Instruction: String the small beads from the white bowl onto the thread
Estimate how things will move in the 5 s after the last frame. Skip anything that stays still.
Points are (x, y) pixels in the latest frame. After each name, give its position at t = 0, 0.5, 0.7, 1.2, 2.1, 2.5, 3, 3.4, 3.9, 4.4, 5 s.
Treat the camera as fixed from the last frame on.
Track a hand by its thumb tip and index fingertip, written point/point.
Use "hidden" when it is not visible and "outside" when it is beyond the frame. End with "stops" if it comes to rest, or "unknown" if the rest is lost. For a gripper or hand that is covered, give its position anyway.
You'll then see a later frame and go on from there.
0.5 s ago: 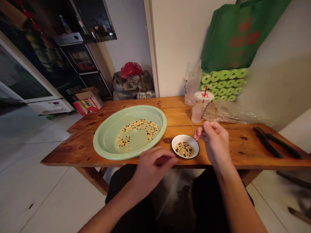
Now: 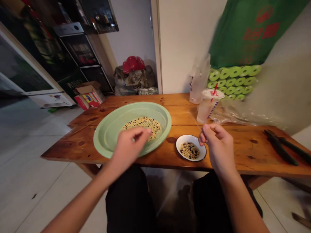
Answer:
thin beading thread: hidden hidden hidden (179, 149) (178, 147) (177, 145) (175, 145) (175, 146) (180, 139) (179, 135) (180, 140)
small cream bead: hidden hidden hidden (175, 150) (173, 148) (171, 146) (171, 146) (171, 146) (176, 138) (173, 135) (174, 139)
right hand: (203, 124)/(205, 133) (188, 129)/(190, 137) (190, 129)/(192, 137) (185, 132)/(186, 138) (189, 142)/(187, 147) (180, 149)/(180, 151) (180, 149)/(179, 151) (177, 149)/(174, 150) (177, 145)/(173, 139) (178, 139)/(176, 132) (186, 134)/(185, 125)

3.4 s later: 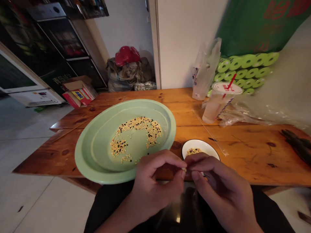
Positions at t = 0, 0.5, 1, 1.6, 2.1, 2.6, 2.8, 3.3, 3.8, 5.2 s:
thin beading thread: (190, 170) (192, 153) (191, 148) (193, 156) (193, 158) (195, 156) (192, 155) (189, 158) (190, 158) (192, 154)
small cream bead: (184, 170) (188, 153) (183, 149) (187, 157) hidden hidden hidden hidden hidden hidden
left hand: (182, 171)/(189, 173) (186, 154)/(191, 152) (183, 151)/(186, 147) (186, 161)/(191, 157) (187, 166)/(195, 163) (188, 167)/(193, 162) (187, 164)/(193, 162) (185, 161)/(195, 157) (186, 161)/(194, 158) (189, 154)/(194, 155)
right hand: (191, 172)/(190, 178) (187, 160)/(182, 153) (189, 154)/(187, 142) (200, 146)/(197, 132) (202, 143)/(201, 147) (202, 141)/(199, 140) (201, 145)/(197, 145) (194, 161)/(183, 159) (194, 162)/(186, 161) (196, 156)/(190, 157)

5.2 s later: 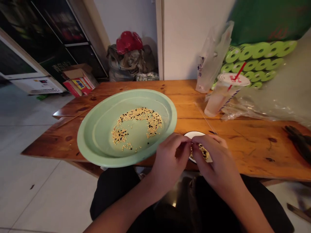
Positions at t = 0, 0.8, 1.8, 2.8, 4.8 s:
left hand: (188, 144)/(193, 145) (188, 147)/(192, 147) (181, 142)/(180, 136) (183, 145)/(180, 137) (150, 115)/(150, 117)
right hand: (195, 146)/(189, 147) (205, 136)/(206, 134) (192, 145)/(187, 145) (191, 148)/(185, 146) (193, 142)/(190, 146)

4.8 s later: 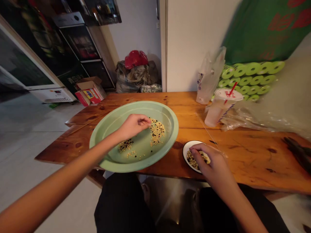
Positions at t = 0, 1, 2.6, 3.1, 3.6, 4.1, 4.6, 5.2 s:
thin beading thread: (190, 150) (193, 152) (196, 151) (195, 150) (193, 151) (202, 154) (201, 157) (197, 158)
small bead: (150, 124) (191, 152) hidden hidden hidden hidden hidden hidden
small cream bead: hidden hidden hidden hidden hidden (199, 152) (196, 157) (194, 157)
left hand: (155, 125)/(154, 126) (190, 152)/(195, 149) (191, 152)/(193, 154) unknown
right hand: (194, 150)/(191, 154) (198, 154)/(190, 154) (200, 156)/(193, 155) (197, 151)/(195, 158) (196, 151)/(193, 156) (204, 154)/(204, 161) (204, 159)/(200, 166) (195, 159)/(193, 165)

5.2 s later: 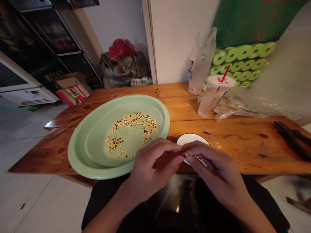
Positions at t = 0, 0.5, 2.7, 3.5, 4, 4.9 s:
thin beading thread: (190, 155) (187, 144) (183, 141) (193, 158) (188, 158) (183, 159)
small cream bead: hidden hidden hidden (180, 154) (176, 157) (175, 159)
left hand: (182, 157)/(185, 151) (184, 147)/(187, 151) (155, 113)/(154, 111) (186, 156)/(184, 149) (180, 160)/(183, 153) (179, 161)/(180, 156)
right hand: (187, 157)/(185, 164) (201, 144)/(195, 137) (180, 141)/(182, 144) (190, 166)/(189, 177) (186, 166)/(183, 174) (183, 166)/(180, 174)

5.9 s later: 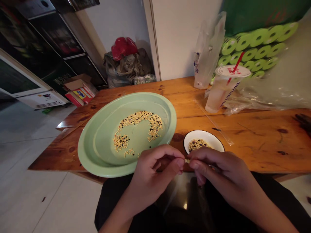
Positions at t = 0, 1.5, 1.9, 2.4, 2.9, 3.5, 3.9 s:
thin beading thread: (190, 161) (200, 141) (200, 141) (211, 153) (204, 157) (201, 155) (199, 159)
small cream bead: hidden hidden hidden (201, 144) (200, 155) (199, 155) (197, 157)
left hand: (184, 160)/(186, 164) (155, 125)/(155, 121) (158, 122)/(157, 119) (201, 146)/(203, 145) (194, 155)/(203, 156) (190, 155)/(198, 151) (190, 159)/(198, 149)
right hand: (189, 161)/(194, 175) (202, 143)/(198, 149) (201, 142)/(200, 150) (215, 151)/(213, 164) (206, 159)/(207, 172) (200, 156)/(202, 168) (200, 158)/(208, 171)

